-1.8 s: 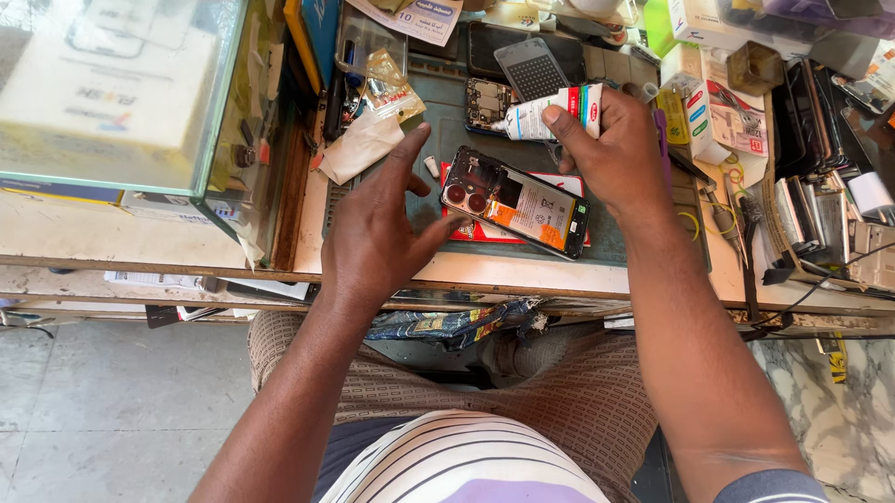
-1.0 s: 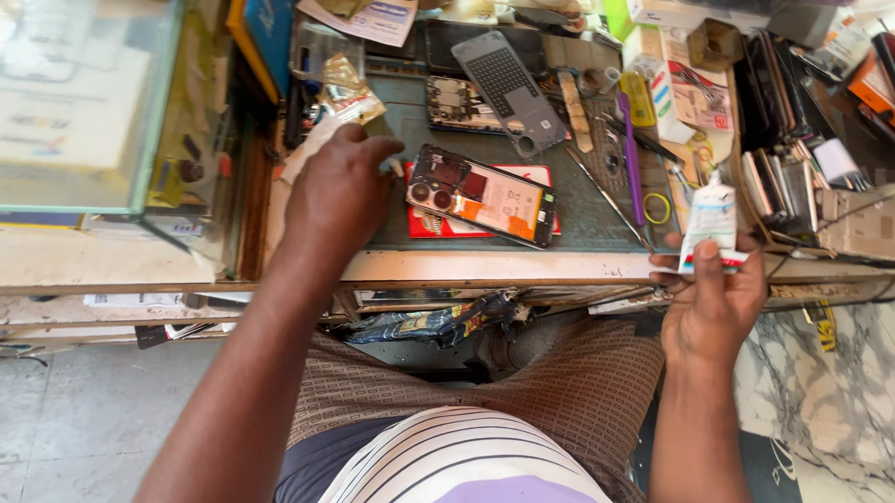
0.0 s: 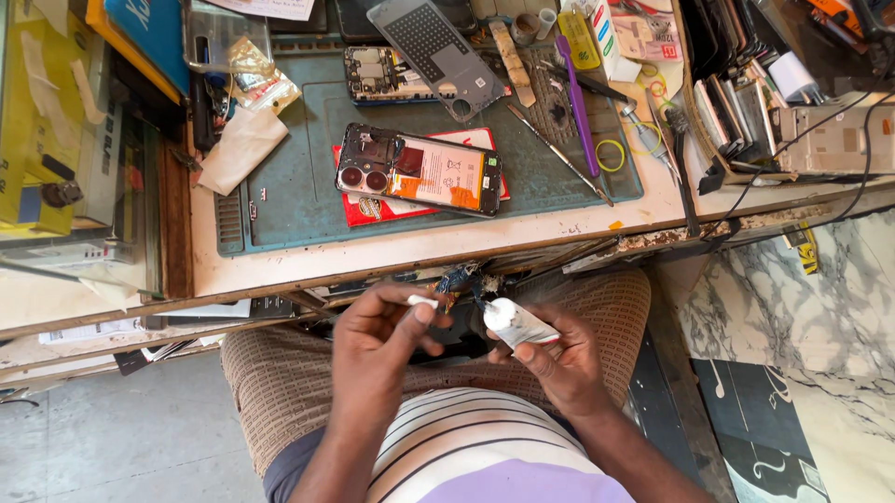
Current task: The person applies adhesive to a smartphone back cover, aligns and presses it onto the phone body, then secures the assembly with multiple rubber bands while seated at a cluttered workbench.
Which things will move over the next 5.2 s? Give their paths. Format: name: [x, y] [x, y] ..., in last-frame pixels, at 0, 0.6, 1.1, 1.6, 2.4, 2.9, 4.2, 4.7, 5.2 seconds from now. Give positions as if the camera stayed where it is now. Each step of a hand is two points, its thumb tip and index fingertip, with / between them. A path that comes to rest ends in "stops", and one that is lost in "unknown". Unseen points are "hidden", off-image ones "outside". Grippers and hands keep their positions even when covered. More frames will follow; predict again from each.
small white glue cap: [422, 302] [444, 299] [442, 298] [442, 297] [441, 298] [446, 303] [441, 298] stops
left hand: [428, 306]/[429, 298] [446, 300]/[449, 306] [445, 300]/[448, 307] [444, 300]/[448, 307] [444, 301]/[449, 309] [450, 307]/[452, 309] [447, 303]/[448, 307] stops

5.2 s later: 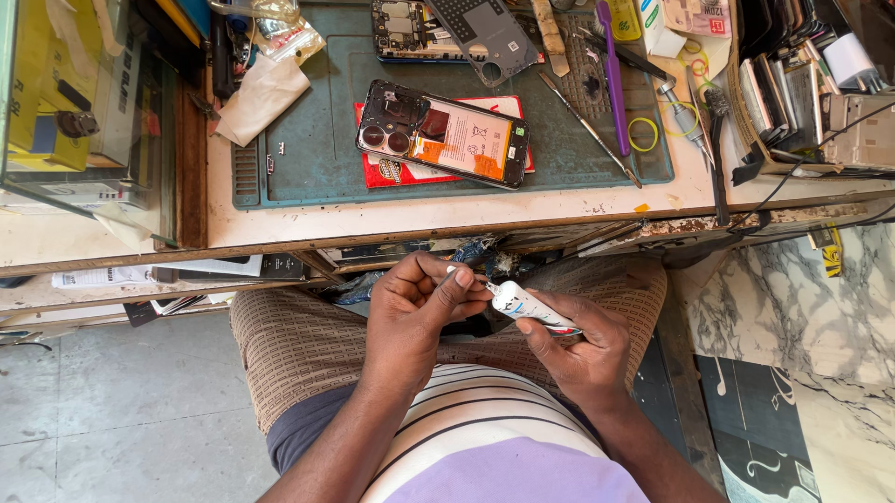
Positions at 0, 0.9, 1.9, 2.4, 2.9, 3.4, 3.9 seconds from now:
white glue tube: [534, 309] [537, 313] [535, 312] [533, 314] [540, 313] [526, 314] [667, 205]
small white glue cap: [454, 271] [463, 272] [473, 279] [483, 287] [495, 282] [487, 287] [638, 157]
left hand: [462, 273]/[461, 279] [471, 279]/[466, 277] [478, 285]/[481, 282] [498, 296]/[497, 274] [494, 294]/[492, 285] [489, 291]/[493, 278] [452, 272]/[438, 222]
right hand: [522, 329]/[531, 296] [525, 328]/[534, 295] [523, 332]/[529, 298] [520, 334]/[530, 297] [522, 330]/[537, 295] [518, 333]/[515, 302] [650, 219]/[669, 197]

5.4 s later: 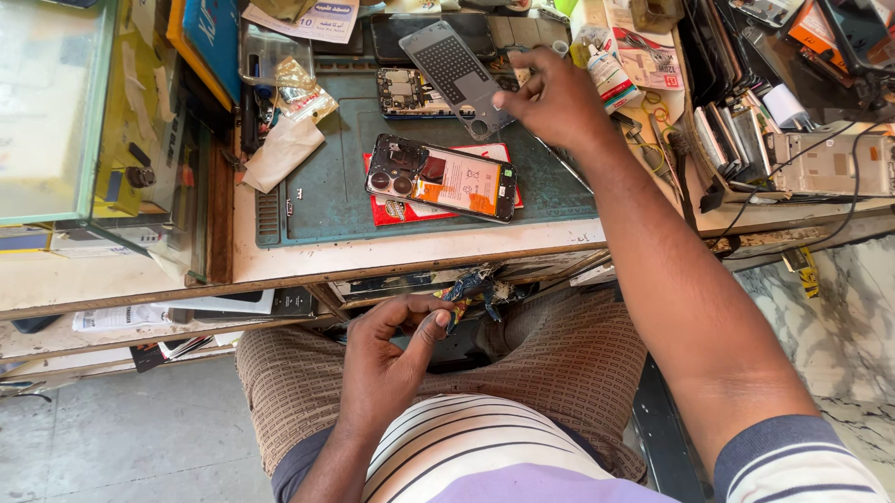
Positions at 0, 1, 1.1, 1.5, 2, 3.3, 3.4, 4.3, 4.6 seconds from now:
phone back cover, white outside and grey inside: [459, 78] [472, 321] [461, 304] [492, 188] [442, 169] [445, 175] [445, 174] [445, 181] [451, 178]
left hand: [446, 318]/[447, 311] [510, 391]/[470, 266] [505, 380]/[463, 260] [447, 290]/[430, 225] [355, 163]/[355, 145] [386, 166]/[358, 146] [386, 168]/[358, 145] [414, 193]/[392, 174] [440, 211]/[396, 177]
right hand: [496, 103]/[513, 55] [491, 435]/[490, 306] [477, 417]/[479, 308] [497, 267]/[513, 189] [474, 223]/[449, 168] [477, 231]/[448, 175] [478, 232]/[449, 176] [501, 215]/[488, 187] [487, 216]/[487, 188]

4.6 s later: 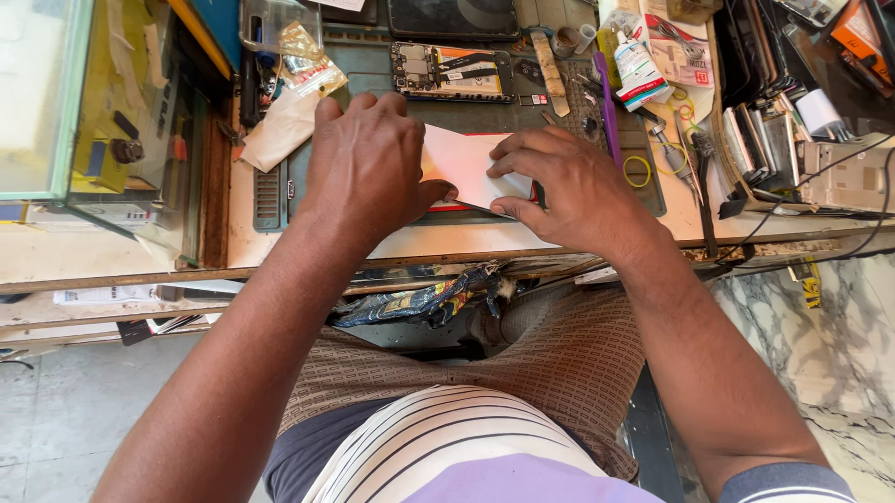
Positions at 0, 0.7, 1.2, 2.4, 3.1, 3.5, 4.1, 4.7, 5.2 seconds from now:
phone back cover, white outside and grey inside: [461, 168] [465, 172] [466, 175] [467, 172] [450, 171] [450, 156] [457, 161] [465, 141] [466, 160]
smartphone with orange battery and two camera lenses: [460, 172] [460, 172] [460, 172] [460, 172] [452, 174] [452, 160] [460, 162] [470, 133] [471, 149]
left hand: [446, 200]/[401, 160] [463, 200]/[418, 151] [465, 204]/[416, 159] [487, 201]/[421, 157] [406, 150]/[369, 139] [387, 102]/[388, 110] [406, 131]/[395, 121] [400, 123]/[388, 98] [406, 151]/[410, 133]
right hand: [495, 210]/[498, 180] [509, 213]/[497, 183] [549, 178]/[541, 147] [524, 238]/[524, 179] [493, 230]/[506, 196] [497, 226]/[508, 194] [505, 219]/[518, 184] [532, 158]/[535, 134] [507, 171]/[514, 152]

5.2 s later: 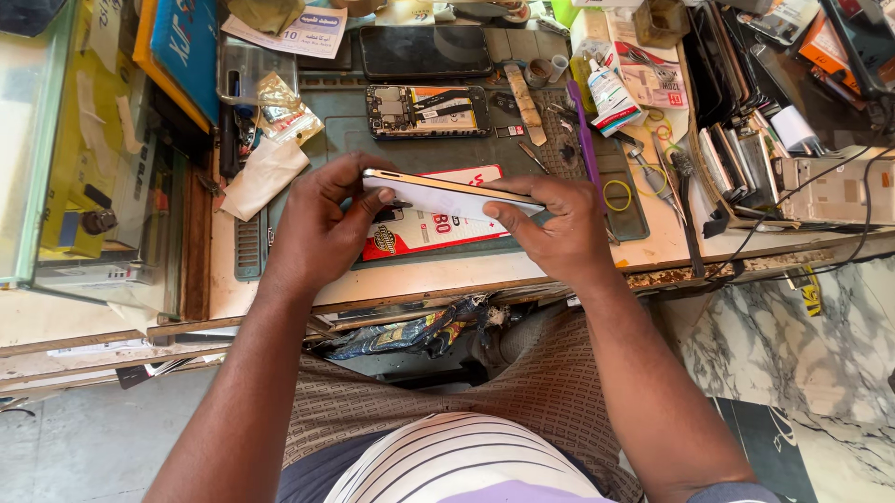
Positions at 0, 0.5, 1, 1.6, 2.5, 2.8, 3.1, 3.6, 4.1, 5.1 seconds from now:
phone back cover, white outside and grey inside: [450, 200] [447, 212] [438, 212] [444, 214] [455, 314] hidden hidden hidden hidden hidden
smartphone with orange battery and two camera lenses: [452, 193] [448, 203] [438, 204] [445, 205] [454, 312] [461, 396] [446, 421] [389, 365] [379, 353] [375, 296]
small SIM card tray: [509, 131] [509, 131] [509, 131] [509, 131] [509, 131] [509, 131] [509, 131] [509, 131] [500, 134] [496, 338]
left hand: [390, 194]/[394, 177] [409, 208]/[402, 197] [424, 215]/[400, 202] [425, 215]/[401, 207] [478, 336]/[497, 231] [352, 383]/[474, 291] [447, 450]/[468, 386] [403, 399]/[397, 349] [396, 383]/[387, 340] [397, 336]/[382, 295]
right hand: [492, 209]/[498, 189] [471, 216]/[479, 193] [447, 214]/[461, 199] [462, 221]/[466, 195] [505, 322]/[487, 301] [509, 371]/[502, 345] [505, 418]/[479, 420] [527, 131]/[520, 117] [514, 137]/[506, 124] [534, 307]/[532, 242]

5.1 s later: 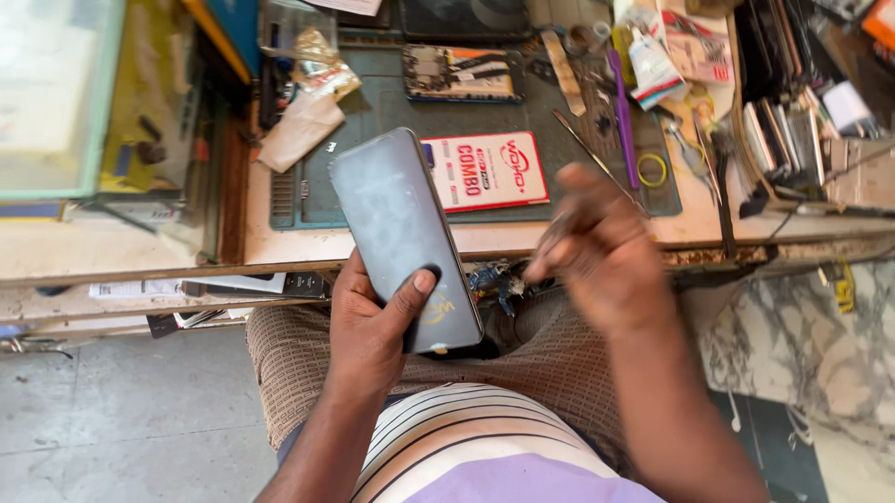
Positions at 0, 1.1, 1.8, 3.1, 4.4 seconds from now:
smartphone with orange battery and two camera lenses: [406, 240] [399, 253] [393, 241] [458, 265] [495, 314]
small SIM card tray: [526, 284] [523, 288] [500, 300] hidden hidden
left hand: [427, 277]/[412, 240] [438, 293]/[408, 263] [436, 280]/[395, 253] [470, 313]/[475, 282] [494, 352]/[494, 310]
right hand: [566, 253]/[568, 188] [512, 309]/[531, 274] [485, 328]/[492, 293] [488, 313]/[519, 299] [544, 309]/[556, 289]

